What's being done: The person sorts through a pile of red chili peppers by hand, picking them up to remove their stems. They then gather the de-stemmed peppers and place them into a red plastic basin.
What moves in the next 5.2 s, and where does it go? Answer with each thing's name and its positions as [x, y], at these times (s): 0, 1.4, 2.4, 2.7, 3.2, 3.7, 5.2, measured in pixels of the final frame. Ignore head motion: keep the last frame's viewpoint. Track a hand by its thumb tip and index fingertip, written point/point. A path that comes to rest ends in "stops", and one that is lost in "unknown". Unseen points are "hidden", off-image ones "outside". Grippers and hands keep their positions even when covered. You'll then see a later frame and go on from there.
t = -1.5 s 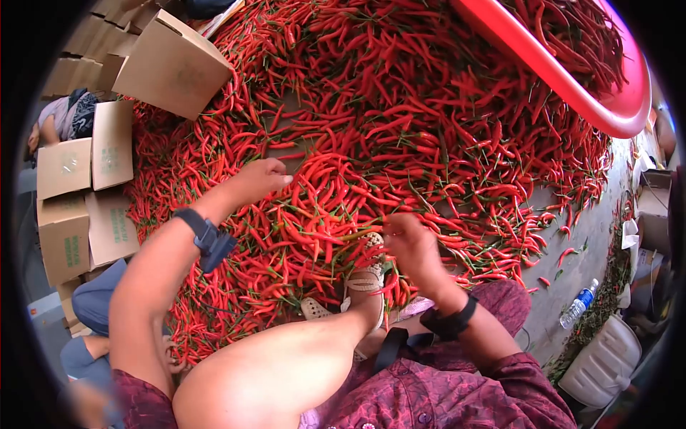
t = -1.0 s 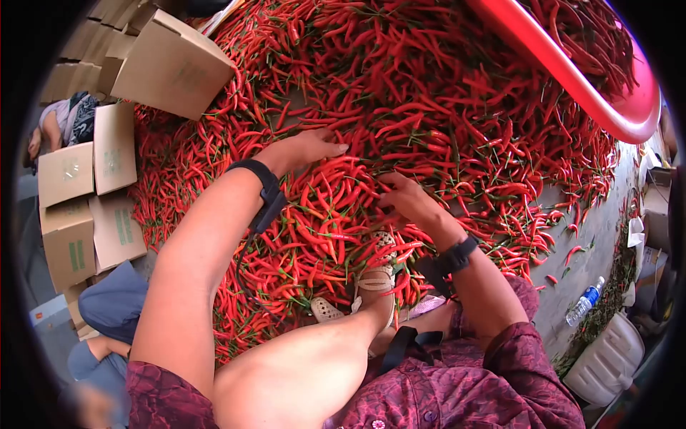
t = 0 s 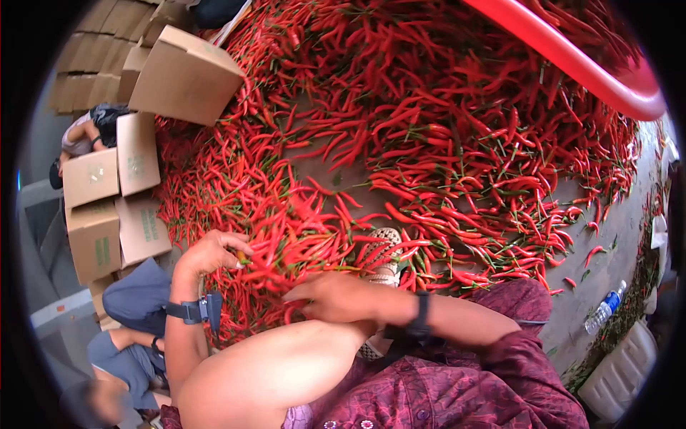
bunch of red chili peppers: hidden [486, 242] [490, 230] [467, 231] [463, 237] [463, 237] hidden
left hand: [237, 269]/[249, 252] [267, 301]/[257, 290] [432, 264]/[422, 247] [406, 220]/[400, 195] [398, 285]/[402, 279] [393, 288]/[398, 279] [382, 292]/[386, 281]
right hand: [313, 309]/[294, 298] [487, 284]/[496, 277] [517, 215]/[530, 217] [502, 231]/[504, 212] [561, 263]/[554, 261] [538, 280]/[527, 281] [563, 323]/[567, 318]

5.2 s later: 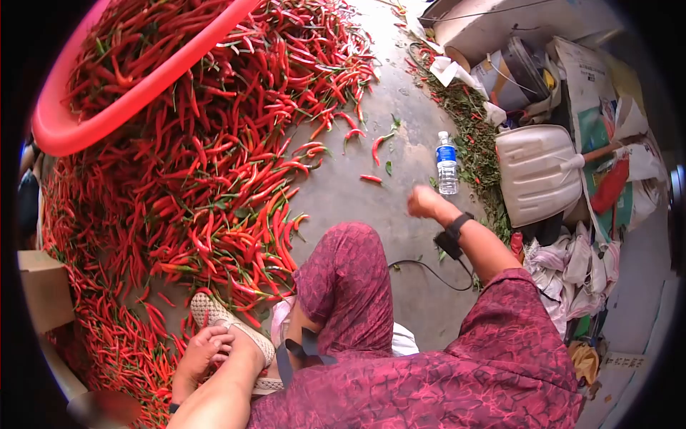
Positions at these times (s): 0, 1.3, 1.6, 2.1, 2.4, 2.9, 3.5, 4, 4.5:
bunch of red chili peppers: hidden [203, 158] [196, 164] [163, 215] [155, 250] [168, 260] [168, 260] [175, 257] [153, 286]
left hand: [221, 340]/[224, 331] [167, 315]/[169, 310] [143, 310]/[146, 305] [125, 280]/[128, 276] [144, 282]/[151, 276] [154, 309]/[155, 303] [150, 298]/[153, 295] [147, 289]/[153, 287] [134, 286]/[159, 284]
right hand: [414, 215]/[415, 208] [201, 157]/[207, 125] [185, 173]/[192, 147] [155, 201]/[160, 184] [154, 279]/[143, 256] [263, 160]/[270, 159] [239, 160]/[244, 167] [180, 216]/[184, 205] [147, 288]/[145, 245]

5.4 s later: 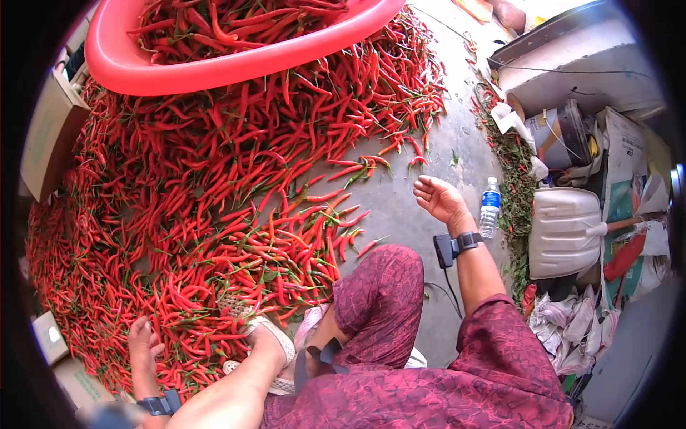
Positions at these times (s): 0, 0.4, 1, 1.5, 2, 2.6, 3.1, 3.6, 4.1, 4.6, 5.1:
bunch of red chili peppers: hidden hidden hidden hidden hidden [249, 271] [249, 271] [226, 263] [148, 302] [155, 307] hidden
left hand: [146, 324]/[145, 317] [175, 313]/[166, 297] [164, 340]/[150, 316] [157, 329]/[147, 312] [201, 339]/[195, 328] [205, 333]/[197, 317] [207, 323]/[191, 300] [197, 323]/[188, 309] [193, 334]/[188, 319] [194, 340]/[192, 328] [195, 344]/[193, 335]
right hand: [424, 180]/[414, 178] [408, 188]/[400, 188] [342, 239]/[349, 238] [307, 240]/[312, 242] [272, 266]/[274, 260] [349, 236]/[362, 226] [282, 262]/[292, 248] [239, 267]/[246, 226] [175, 315]/[154, 288] [287, 334]/[285, 333] [257, 289]/[246, 287]

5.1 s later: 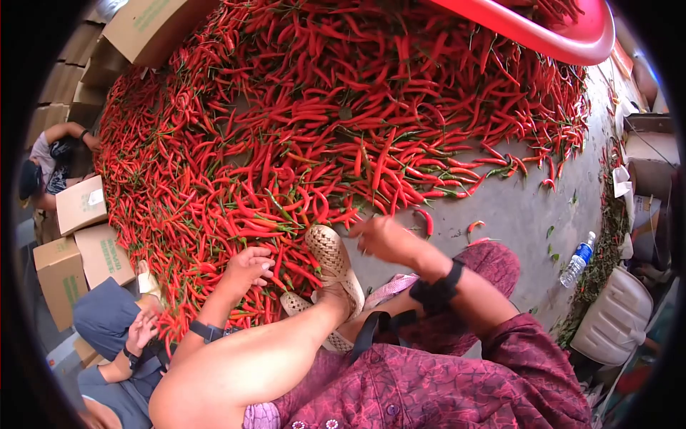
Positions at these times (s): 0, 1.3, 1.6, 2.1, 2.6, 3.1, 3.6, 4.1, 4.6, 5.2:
red plastic basin of chilies: [536, 19] [536, 19] [536, 19] [536, 19] [536, 19] [536, 19] [536, 19] [536, 19] outside hidden
single red chili pepper: hidden [359, 153] [393, 162] hidden hidden hidden hidden hidden hidden hidden
left hand: [268, 263]/[268, 252] [292, 245]/[296, 219] [287, 250]/[290, 229] [289, 245]/[293, 224] [278, 242]/[273, 230] [239, 181]/[236, 171] [276, 120]/[262, 110] [291, 128]/[275, 109] outside unknown
right hand: [367, 235]/[354, 227] [366, 165]/[369, 160] [392, 176]/[391, 171] [473, 90]/[469, 104] [396, 188]/[394, 184] [330, 184]/[337, 165] [327, 162]/[336, 153] [299, 146]/[316, 136] [580, 39]/[536, 28] unknown

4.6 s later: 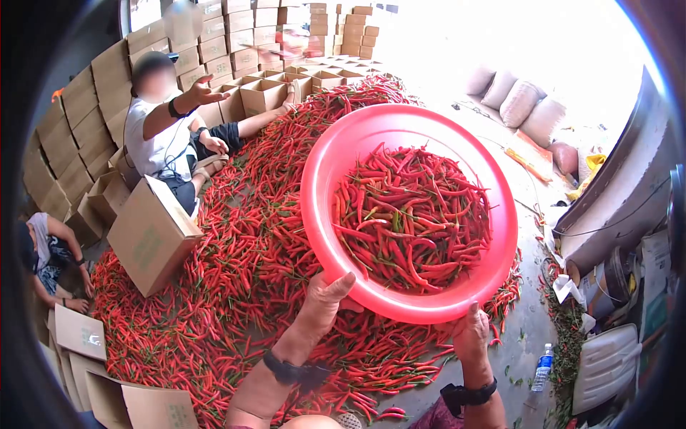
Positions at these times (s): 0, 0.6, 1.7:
red plastic basin of chilies: [409, 212] [411, 159] [386, 190]
left hand: [352, 276]/[357, 272] [350, 182]/[348, 183] [341, 321]/[335, 313]
right hand: [479, 302]/[456, 299] [469, 220]/[453, 227] [422, 323]/[425, 337]

